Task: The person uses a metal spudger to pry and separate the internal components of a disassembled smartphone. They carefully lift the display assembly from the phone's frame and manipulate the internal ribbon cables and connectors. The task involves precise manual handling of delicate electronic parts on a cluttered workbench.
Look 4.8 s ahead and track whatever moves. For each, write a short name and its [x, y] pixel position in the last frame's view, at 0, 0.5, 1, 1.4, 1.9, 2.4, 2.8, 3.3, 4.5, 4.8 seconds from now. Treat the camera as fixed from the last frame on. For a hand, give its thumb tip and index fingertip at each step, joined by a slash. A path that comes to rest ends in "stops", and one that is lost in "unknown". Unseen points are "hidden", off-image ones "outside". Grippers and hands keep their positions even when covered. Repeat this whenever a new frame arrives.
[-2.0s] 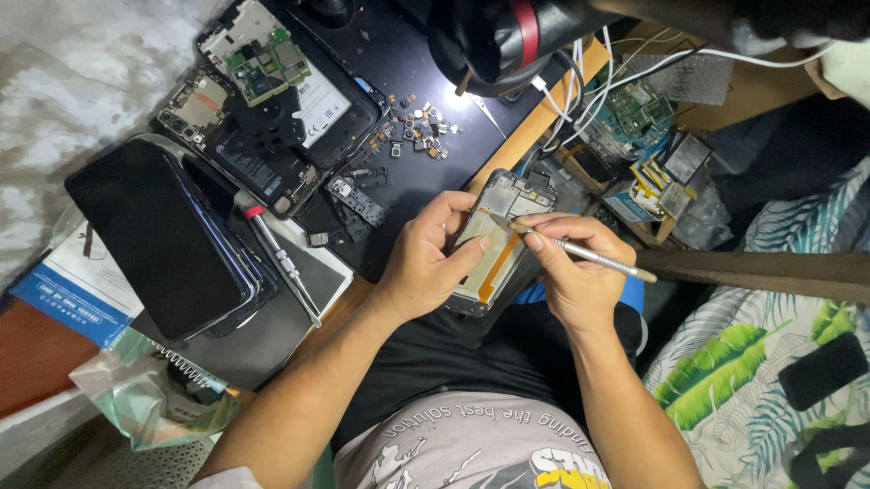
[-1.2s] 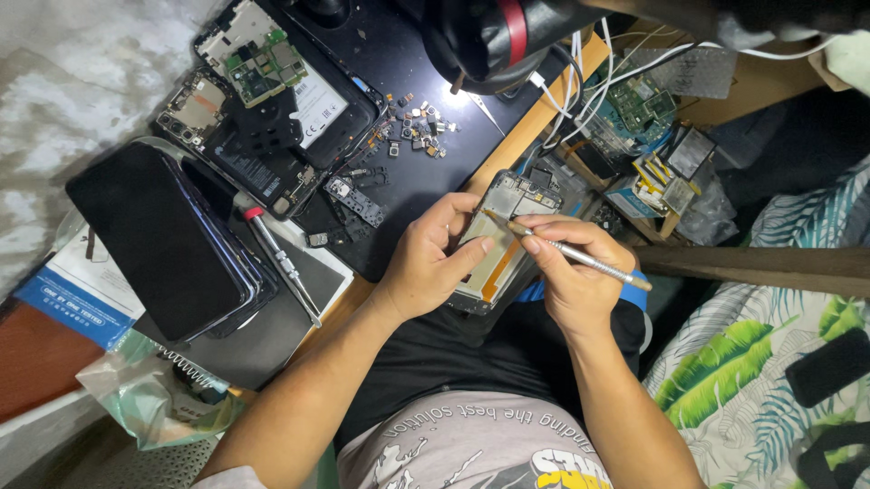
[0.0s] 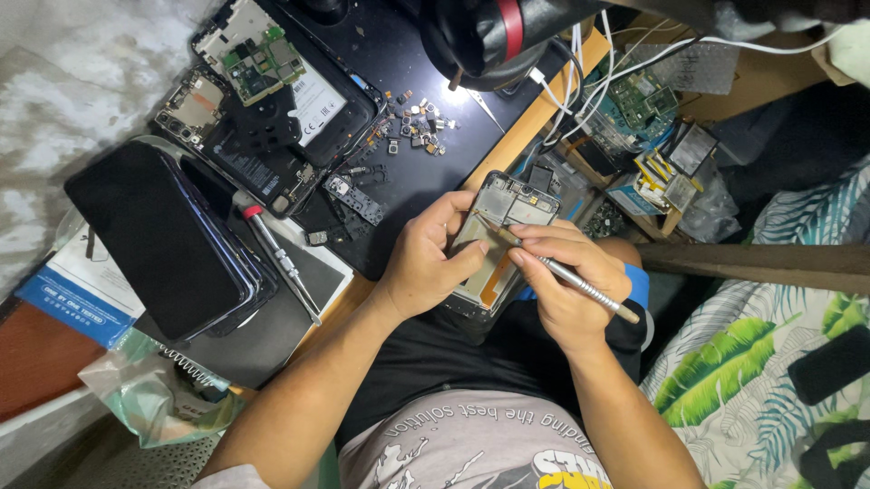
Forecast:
phone frame with orange ribbon cable: [498, 244] [499, 239] [491, 229] [497, 238] [478, 231] [466, 222] [481, 229] stops
silver metal blade tool: [557, 268] [574, 255] [564, 230] [552, 219] [564, 216] [582, 254] [578, 267] [568, 282] [565, 292] [575, 285]
left hand: [484, 246]/[490, 202] [485, 240]/[484, 207] [488, 244]/[477, 201] [490, 262]/[484, 168] [495, 261]/[427, 140] [487, 249]/[426, 153] [488, 247]/[438, 173] [478, 255]/[430, 179] stops
right hand: [513, 252]/[528, 246] [535, 239]/[548, 234] [546, 225]/[550, 218] [544, 215]/[543, 210] [548, 212]/[547, 208] [539, 246]/[557, 241] [531, 246]/[555, 251] [517, 267]/[541, 261] [516, 269]/[534, 269] [522, 265]/[543, 260]

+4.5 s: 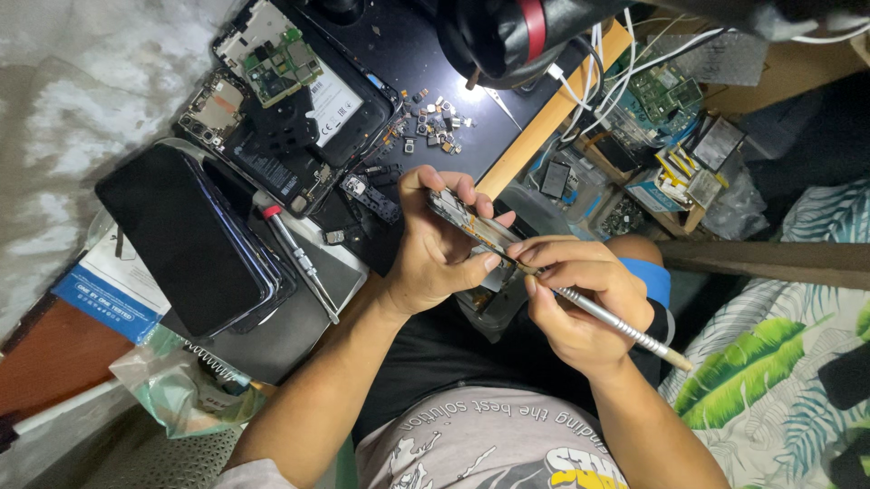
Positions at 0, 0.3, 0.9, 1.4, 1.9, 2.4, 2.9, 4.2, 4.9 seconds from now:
silver metal blade tool: [579, 300] [590, 293] [593, 282] [593, 283] [593, 254] [594, 249] [591, 252] [594, 248] [595, 244]
left hand: [493, 266]/[447, 187] [493, 266]/[447, 187] [493, 265]/[448, 185] [493, 263]/[448, 183] [493, 265]/[455, 179] [496, 265]/[463, 179] [497, 261]/[462, 176] [493, 260]/[465, 176] [499, 261]/[469, 179]
right hand: [529, 276]/[547, 276] [535, 271]/[557, 267] [536, 269]/[557, 266] [538, 268]/[558, 265] [544, 255]/[561, 249] [544, 253]/[559, 247] [543, 255]/[557, 247] [547, 244]/[556, 239] [558, 238]/[562, 236]

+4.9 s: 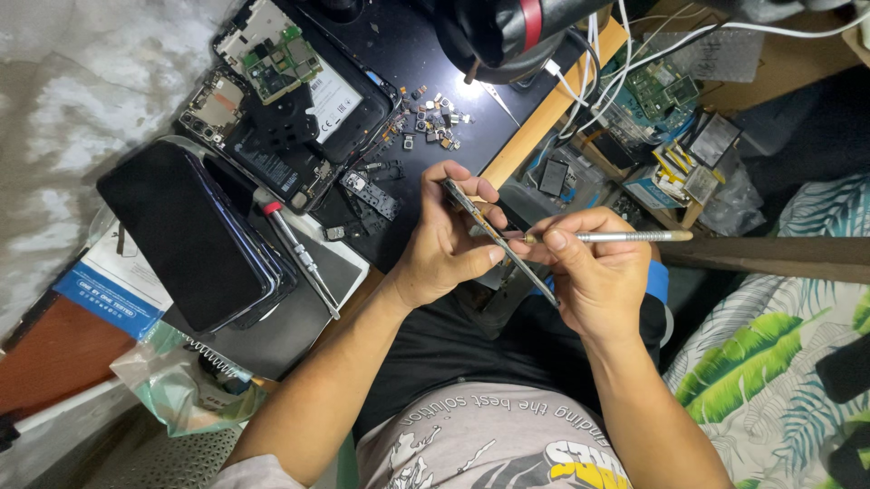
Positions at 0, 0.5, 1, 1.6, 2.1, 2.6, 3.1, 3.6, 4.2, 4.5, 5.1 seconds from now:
phone frame with orange ribbon cable: [500, 242] [495, 233] [493, 232] [495, 234] [493, 234] [492, 231] [492, 228] [490, 228] stops
silver metal blade tool: [593, 238] [607, 267] [592, 271] [589, 264] [591, 274] [594, 280] [597, 280] [598, 279] [585, 296] [583, 294] [580, 285]
left hand: [496, 256]/[466, 174] [496, 250]/[462, 171] [493, 249]/[459, 173] [495, 251]/[463, 175] [494, 253]/[461, 173] [495, 252]/[455, 172] [493, 249]/[454, 171] [489, 247]/[452, 172] [474, 223]/[449, 169] [472, 220]/[450, 169] [465, 216]/[449, 169]
right hand: [556, 232]/[559, 231] [548, 250]/[562, 250] [541, 262]/[556, 255] [543, 260]/[556, 248] [538, 262]/[554, 257] [540, 268]/[557, 259] [541, 263]/[557, 258] [538, 262]/[551, 258] [524, 265]/[541, 261] [520, 265]/[540, 260] [515, 262]/[533, 258]

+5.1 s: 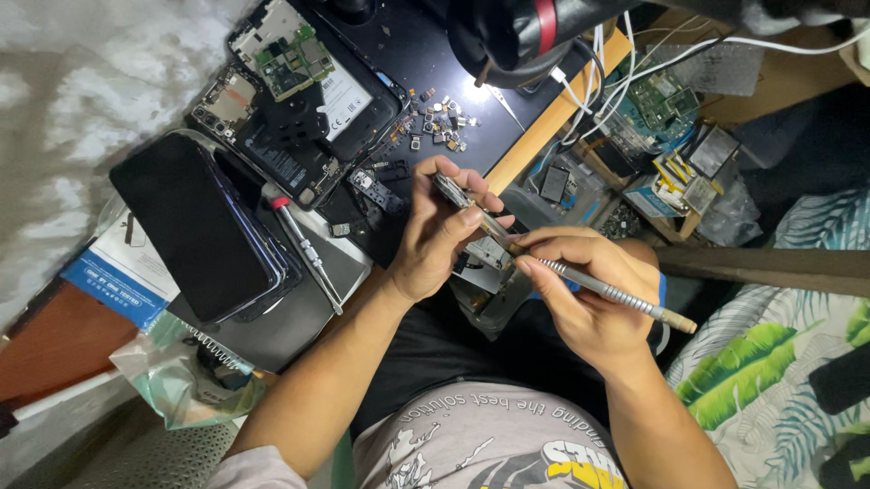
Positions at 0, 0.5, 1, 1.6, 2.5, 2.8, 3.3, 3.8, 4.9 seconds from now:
phone frame with orange ribbon cable: [491, 228] [487, 229] [488, 232] [488, 228] [488, 235] [481, 247] [480, 246] [483, 248] [508, 232]
silver metal blade tool: [587, 283] [583, 286] [598, 271] [582, 293] [625, 285] [575, 166] [460, 80] [433, 69] [445, 88]
left hand: [473, 214]/[457, 168] [479, 215]/[457, 173] [477, 219]/[457, 176] [473, 216]/[455, 174] [467, 212]/[459, 174] [466, 218]/[460, 180] [472, 222]/[463, 179] [473, 224]/[465, 182] [488, 214]/[477, 170]
right hand: [523, 259]/[541, 256] [518, 257]/[537, 254] [528, 253]/[536, 246] [525, 259]/[536, 258] [559, 247]/[573, 245] [569, 189]/[587, 174] [467, 102]/[474, 98] [445, 90]/[452, 78] outside

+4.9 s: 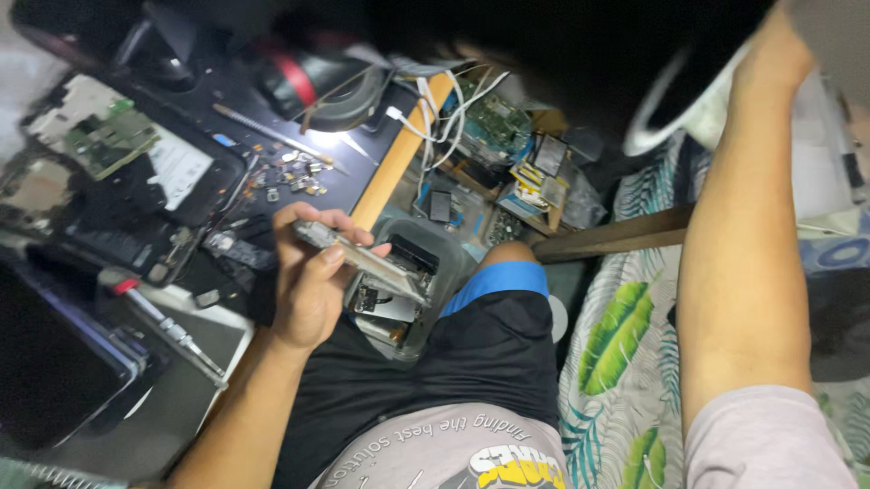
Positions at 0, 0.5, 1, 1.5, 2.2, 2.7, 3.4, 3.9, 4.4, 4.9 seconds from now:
phone frame with orange ribbon cable: [363, 261] [376, 257] [331, 253] [312, 255] [317, 259] stops
small spray bottle with rubber bands: hidden hidden [421, 314] [377, 308] [387, 307] [391, 319] [386, 306] stops
left hand: [337, 249]/[317, 208] [354, 242]/[334, 208] [326, 262]/[279, 236] [349, 284]/[287, 268] [361, 281]/[292, 277] [368, 281]/[297, 282] [370, 277]/[302, 282] [374, 279]/[310, 286] stops
right hand: outside/[792, 1] [668, 61]/[712, 40] [410, 310]/[438, 243] [369, 306]/[384, 246] [378, 305]/[391, 249] [390, 311]/[392, 241] [380, 304]/[391, 254] stops

